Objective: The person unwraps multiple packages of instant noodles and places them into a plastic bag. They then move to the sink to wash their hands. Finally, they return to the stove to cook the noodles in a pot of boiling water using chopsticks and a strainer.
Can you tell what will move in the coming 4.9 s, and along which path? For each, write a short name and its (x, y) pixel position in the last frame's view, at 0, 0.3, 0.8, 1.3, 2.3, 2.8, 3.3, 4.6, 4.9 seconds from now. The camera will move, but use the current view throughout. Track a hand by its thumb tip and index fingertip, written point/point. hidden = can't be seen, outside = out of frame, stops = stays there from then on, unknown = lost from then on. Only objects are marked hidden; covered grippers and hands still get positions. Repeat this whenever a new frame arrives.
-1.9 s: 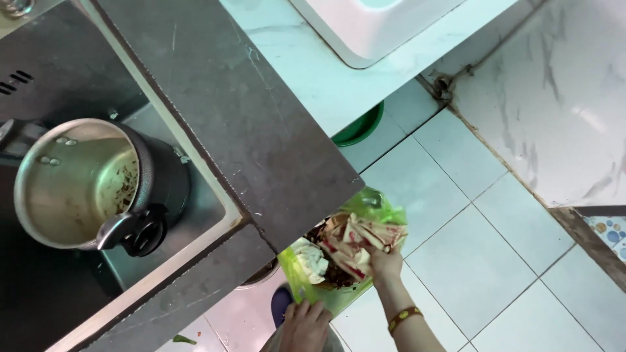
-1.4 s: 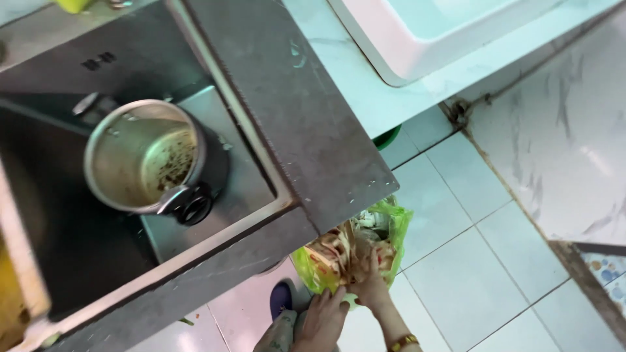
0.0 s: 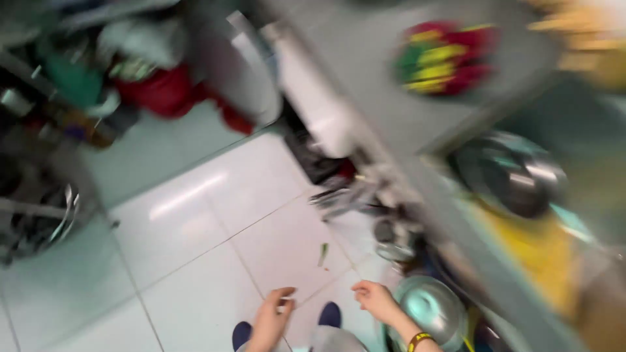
green vegetable scrap: (323, 254) (323, 254) (311, 259) (344, 313) hidden hidden hidden hidden hidden
left hand: (292, 303)/(295, 293) (266, 296)/(263, 286) (265, 300)/(267, 287) unknown
right hand: (358, 297)/(353, 292) (320, 262)/(323, 260) (310, 269)/(312, 270) (331, 335)/(333, 331) outside outside (591, 236)/(582, 229) (604, 246)/(586, 232) outside

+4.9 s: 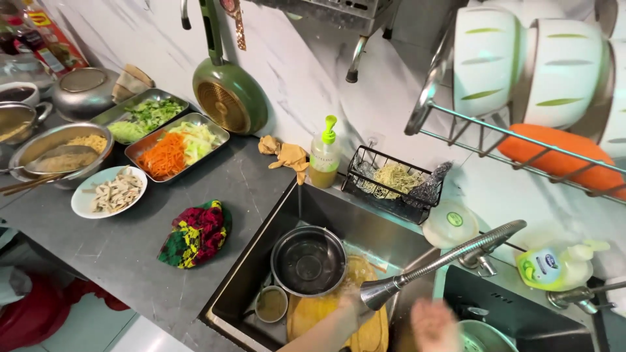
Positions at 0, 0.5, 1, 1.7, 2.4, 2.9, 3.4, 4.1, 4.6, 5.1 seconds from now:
crumpled tan paper scraps: (289, 155) (289, 155) (289, 155) (294, 188) outside hidden hidden hidden hidden hidden
wooden chopsticks: (34, 183) (34, 183) (34, 183) (34, 183) (34, 183) (34, 183) (34, 183) (34, 183) (34, 183) (17, 158)
left hand: (361, 294)/(364, 291) (369, 286)/(353, 271) (334, 297)/(339, 258) (284, 194)/(279, 189) outside outside outside outside outside outside/(10, 169)
right hand: (439, 301)/(431, 296) (569, 273)/(534, 269) (366, 332)/(368, 313) (310, 329)/(311, 324) outside outside outside/(311, 340) (105, 239)/(111, 231) (64, 208)/(61, 171) (22, 154)/(37, 157)

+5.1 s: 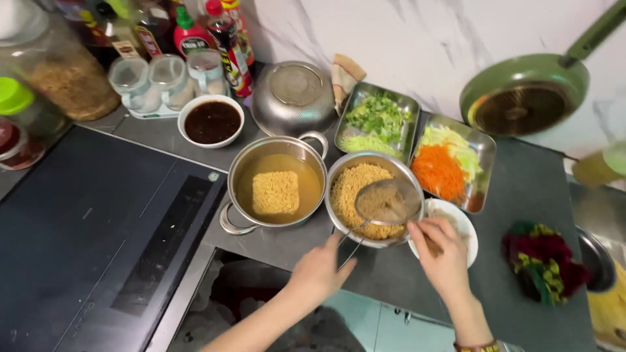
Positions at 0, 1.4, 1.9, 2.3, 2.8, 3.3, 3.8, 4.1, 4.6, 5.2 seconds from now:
wire mesh strainer: (385, 202) (372, 176) (353, 177) (239, 135) (240, 149) (245, 154) (243, 151) (240, 153) (237, 149) (233, 149)
wooden chopsticks: (426, 240) (317, 192) (364, 157) (315, 201) (318, 206) (323, 189) (287, 211) (306, 191) (282, 199) (328, 185)
instant noodle block: (276, 193) (288, 184) (286, 189) (276, 193) (290, 193) (264, 199) (262, 194) (256, 194) (277, 180) (265, 186)
left hand: (354, 260)/(339, 237) (340, 224)/(341, 229) (309, 223)/(322, 229) (204, 209)/(226, 202) (209, 222)/(229, 217) (215, 224)/(233, 217) (212, 218)/(231, 216) (209, 220)/(227, 217) (206, 220)/(225, 217) (203, 218)/(222, 217)
right hand: (413, 230)/(412, 227) (316, 186)/(316, 200) (419, 172)/(391, 175) (328, 193)/(323, 195) (314, 208)/(313, 206) (335, 180)/(331, 180) (282, 214)/(277, 208) (317, 189)/(313, 187) (277, 201)/(278, 196) (324, 183)/(325, 182)

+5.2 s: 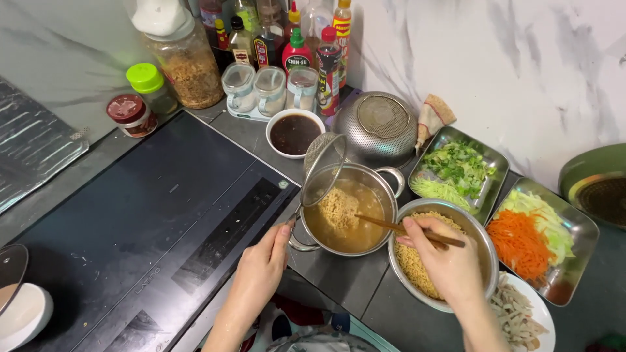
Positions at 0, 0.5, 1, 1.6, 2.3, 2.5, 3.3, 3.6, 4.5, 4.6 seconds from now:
wire mesh strainer: (323, 169) (328, 167) (323, 163) (329, 168) (347, 194) (351, 193) (340, 191) stops
wooden chopsticks: (409, 231) (381, 224) (385, 236) (388, 228) (420, 235) (392, 241) (387, 217) (376, 242) (371, 240) (366, 241)
instant noodle block: (337, 209) (327, 207) (329, 215) (350, 217) (340, 230) (338, 229) (332, 227) (331, 223) (332, 218) (334, 215)
left hand: (285, 230)/(297, 232) (291, 227)/(302, 225) (285, 222)/(297, 224) (292, 227)/(302, 227) (318, 224)/(309, 230) (321, 220)/(312, 210) (303, 226)/(297, 216) stops
right hand: (405, 228)/(403, 226) (376, 222)/(371, 219) (418, 243)/(412, 241) (384, 225)/(384, 219) (420, 230)/(415, 232) (384, 235)/(381, 236) (390, 211)/(385, 212) (368, 242)/(365, 237) (366, 240)/(367, 228) (359, 245)/(355, 234)

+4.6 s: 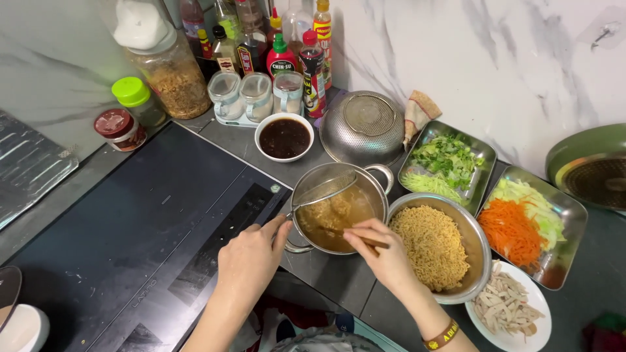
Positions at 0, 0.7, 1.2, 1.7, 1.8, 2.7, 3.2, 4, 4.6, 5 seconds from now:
wooden chopsticks: (356, 237) (379, 230) (367, 226) (412, 234) (411, 230) (385, 213) (373, 234) (359, 229) (397, 224) (386, 220)
instant noodle block: (325, 214) (332, 217) (317, 224) (338, 208) (339, 209) (315, 215) (312, 221) (319, 221) (328, 226) (329, 222)
left hand: (290, 226)/(284, 217) (290, 225)/(284, 217) (289, 227)/(282, 217) (289, 224)/(284, 214) (289, 224)/(284, 214) (287, 227)/(282, 217) (289, 230)/(282, 220) (289, 231)/(282, 222) (290, 227)/(286, 217) (300, 215)/(298, 207)
right hand: (349, 242)/(345, 231) (375, 230)/(373, 226) (372, 218)/(366, 214) (425, 228)/(416, 226) (424, 220)/(410, 218) (379, 209)/(378, 204) (381, 225)/(375, 223) (351, 225)/(346, 221) (410, 219)/(403, 213) (376, 213)/(380, 218)

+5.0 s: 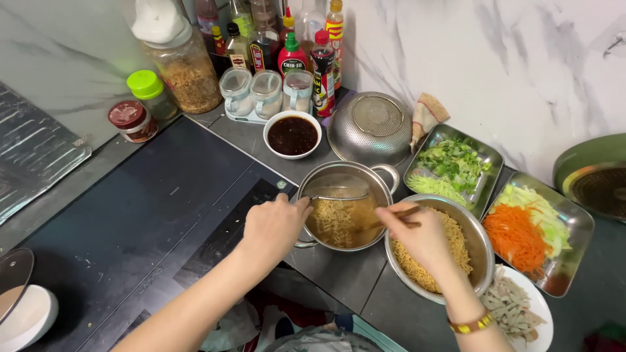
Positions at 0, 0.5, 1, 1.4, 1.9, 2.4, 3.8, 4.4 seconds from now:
wire mesh strainer: (339, 192) (342, 188) (341, 189) (344, 183) (339, 174) (324, 174) (336, 197) (344, 219)
wooden chopsticks: (391, 219) (382, 229) (386, 239) (375, 224) (392, 218) (369, 237) (387, 210) (401, 225)
instant noodle block: (335, 219) (338, 221) (334, 219) (341, 217) (340, 219) (338, 215) (340, 223) (353, 229)
left hand: (306, 210)/(304, 203) (306, 210)/(303, 203) (307, 210)/(303, 202) (307, 210)/(303, 204) (298, 215)/(297, 210) (284, 223)/(288, 218) (295, 217)/(291, 224) (306, 206)/(286, 226)
right hand: (381, 211)/(385, 217) (372, 234)/(369, 231) (373, 229)/(372, 233) (369, 220)/(372, 222) (388, 212)/(383, 217) (363, 229)/(360, 229) (377, 211)/(376, 217) (408, 208)/(397, 213)

